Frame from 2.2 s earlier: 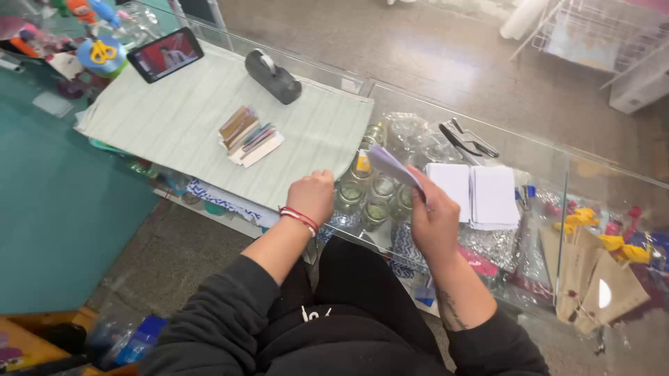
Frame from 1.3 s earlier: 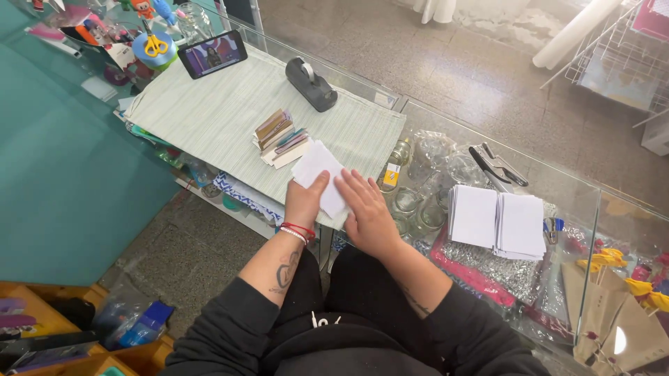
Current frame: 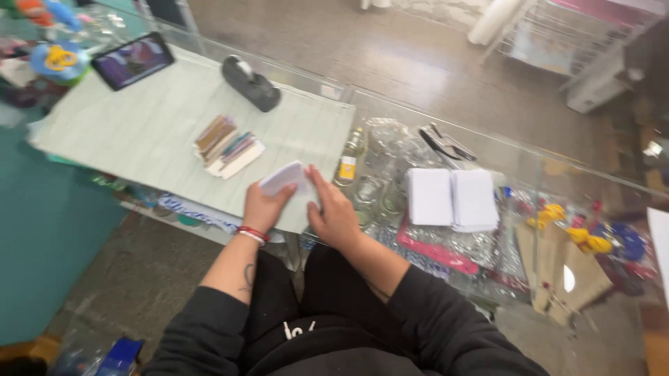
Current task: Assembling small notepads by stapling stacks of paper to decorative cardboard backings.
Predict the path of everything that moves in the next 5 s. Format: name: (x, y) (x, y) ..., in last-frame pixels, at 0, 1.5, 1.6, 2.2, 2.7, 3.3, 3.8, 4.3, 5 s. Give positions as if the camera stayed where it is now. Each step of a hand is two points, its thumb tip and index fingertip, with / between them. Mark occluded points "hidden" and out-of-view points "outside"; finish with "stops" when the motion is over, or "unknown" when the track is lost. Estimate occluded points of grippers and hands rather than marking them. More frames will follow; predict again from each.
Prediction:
small stack of white paper: (284, 180) (298, 197) (300, 194) (301, 191) (300, 196) (301, 199) (304, 200) (317, 190) (321, 194)
gold glitter cardboard strip: (244, 161) (244, 156) (244, 156) (248, 154) (292, 167) (289, 175) (283, 184) (288, 191) (293, 196)
left hand: (295, 190)/(289, 186) (229, 171)/(223, 163) (227, 171)/(223, 165) (240, 169)/(234, 172) (275, 181)/(274, 176) (281, 184)/(280, 183) (286, 189)/(285, 183) (297, 182)/(300, 181) (301, 189)/(303, 188)
right hand: (311, 205)/(311, 167) (317, 192)/(314, 187) (319, 191)/(315, 186) (321, 189)/(316, 183) (319, 190)/(313, 177) (320, 188)/(312, 175) (315, 190)/(309, 173) (314, 220)/(327, 161) (305, 225)/(317, 167)

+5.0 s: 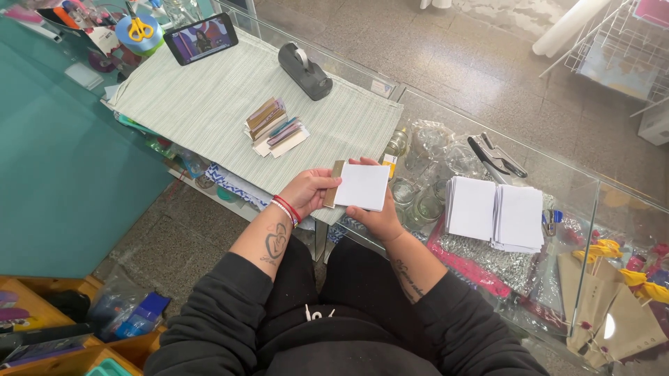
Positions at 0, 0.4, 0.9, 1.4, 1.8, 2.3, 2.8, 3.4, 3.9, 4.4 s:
small stack of white paper: (362, 186) (365, 190) (363, 179) (350, 160) (345, 157) (336, 150) (317, 122) (359, 144) (352, 143) (316, 134)
gold glitter cardboard strip: (333, 184) (336, 188) (334, 190) (341, 187) (344, 185) (342, 178) (343, 152) (378, 174) (373, 175) (338, 158)
black and metal plier stapler: (495, 157) (495, 157) (495, 157) (492, 151) (492, 150) (458, 102) (356, 190) (373, 193) (373, 195) (366, 200)
left hand: (343, 179)/(344, 178) (344, 183)/(346, 182) (342, 183)/(342, 175) (338, 180)/(330, 173) (341, 178)/(332, 172) (336, 175)/(327, 171) (329, 154)/(320, 150) (361, 177)/(350, 177) (353, 173)/(347, 168) (327, 162)/(319, 152)
right hand: (342, 214)/(362, 159) (343, 210)/(359, 168) (340, 197)/(375, 149) (479, 158)/(508, 142) (482, 166)/(503, 159) (443, 137)/(448, 113) (341, 203)/(352, 189) (357, 196)/(371, 203) (356, 205)/(370, 191) (356, 219)/(377, 192)

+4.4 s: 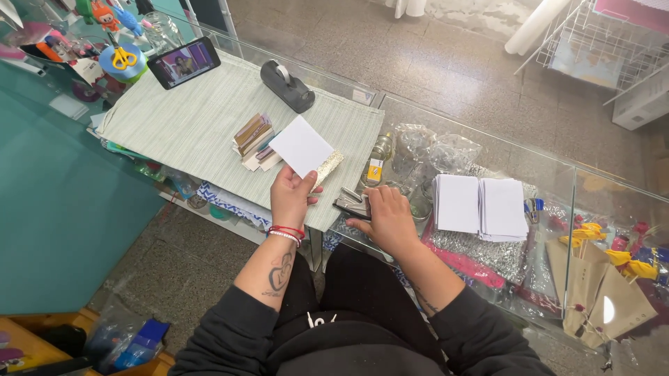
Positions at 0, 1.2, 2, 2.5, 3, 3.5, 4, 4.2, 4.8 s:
small stack of white paper: (302, 146) (318, 157) (332, 162) (351, 153) (335, 126) (355, 133) stops
gold glitter cardboard strip: (326, 167) (329, 186) (340, 194) (343, 182) (309, 136) (347, 107) (354, 113) (354, 112) (348, 114)
left hand: (315, 172)/(307, 163) (315, 179)/(314, 176) (331, 186)/(330, 184) (346, 192)/(342, 189) (310, 137)/(309, 137) (345, 108)/(341, 112) (347, 115)/(340, 107) (342, 114)/(342, 118) (332, 158)/(336, 155)
right hand: (349, 225)/(367, 196) (346, 219)/(363, 185) (350, 197)/(358, 183) (358, 185)/(366, 178) (360, 208)/(363, 195) (361, 222)/(365, 196) stops

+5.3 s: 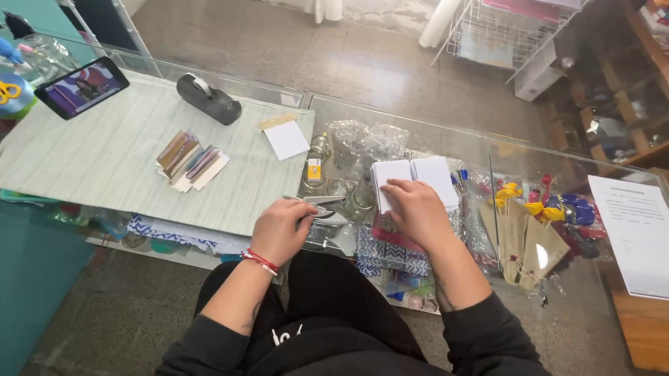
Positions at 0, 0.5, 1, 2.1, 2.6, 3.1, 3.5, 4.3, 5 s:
small stack of white paper: hidden hidden hidden hidden hidden hidden (392, 182) (329, 184) (236, 197)
left hand: (308, 219)/(315, 215) (307, 228)/(314, 226) (306, 227)/(312, 225) (319, 241)/(323, 235) (318, 241)/(322, 234) (318, 241)/(322, 236) (318, 242)/(323, 236) (301, 205)/(318, 204) (229, 199)/(233, 190)
right hand: (390, 215)/(384, 190) (396, 213)/(384, 196) (393, 210)/(382, 195) (391, 210)/(382, 193) (389, 212)/(382, 192) (391, 210)/(384, 195) (393, 205)/(385, 195) (351, 203)/(334, 189) (264, 257)/(256, 218)

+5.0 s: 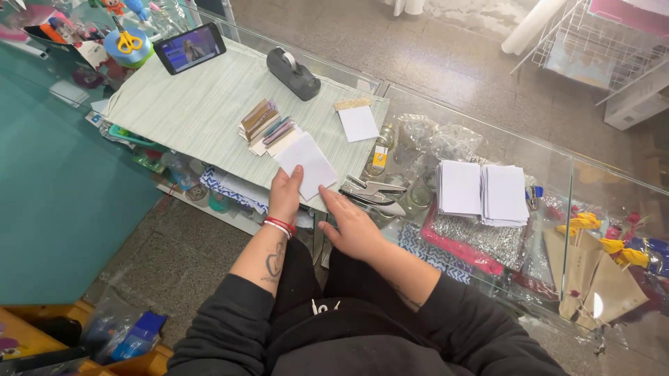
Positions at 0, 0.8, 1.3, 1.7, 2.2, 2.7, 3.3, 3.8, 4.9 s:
small stack of white paper: (306, 165) (309, 166) (322, 173) (326, 169) (328, 171) (324, 175) (327, 171) (325, 174) (321, 182)
left hand: (300, 165)/(304, 158) (304, 166)/(308, 159) (318, 171)/(319, 166) (320, 175)/(320, 163) (321, 177)/(324, 165) (312, 186)/(319, 173) (302, 177)/(317, 168) (271, 161)/(276, 146) (274, 151)/(274, 148)
right hand: (321, 226)/(321, 188) (331, 208)/(346, 175) (336, 193)/(342, 164) (338, 181)/(338, 172) (339, 183)/(342, 173) (335, 183)/(343, 190) (342, 181)/(346, 186) (343, 184)/(341, 166) (341, 187)/(335, 171)

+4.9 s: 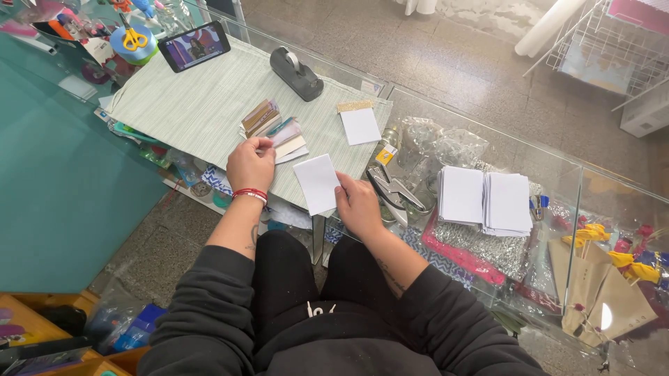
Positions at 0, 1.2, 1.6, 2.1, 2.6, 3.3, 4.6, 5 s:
black and metal plier stapler: (393, 193) (393, 193) (393, 193) (393, 193) (393, 193) (393, 193) (377, 186) (360, 199)
small stack of white paper: (318, 184) (318, 184) (320, 182) (324, 186) (324, 189) (339, 158) (314, 154) (329, 150)
gold glitter cardboard strip: (289, 145) (295, 137) (308, 152) (319, 159) (314, 165) (315, 172) (320, 172) (345, 173)
left hand: (272, 152)/(271, 148) (279, 146)/(278, 146) (288, 147)/(286, 141) (309, 155)/(307, 165) (314, 168)/(316, 162) (319, 168)/(316, 164) (311, 175)/(308, 165) (336, 173)/(331, 162)
right hand: (338, 190)/(333, 174) (338, 190)/(333, 174) (341, 187)/(336, 174) (342, 185)/(337, 171) (344, 186)/(334, 172) (338, 182)/(333, 188) (375, 204)/(392, 179) (355, 215)/(372, 187)

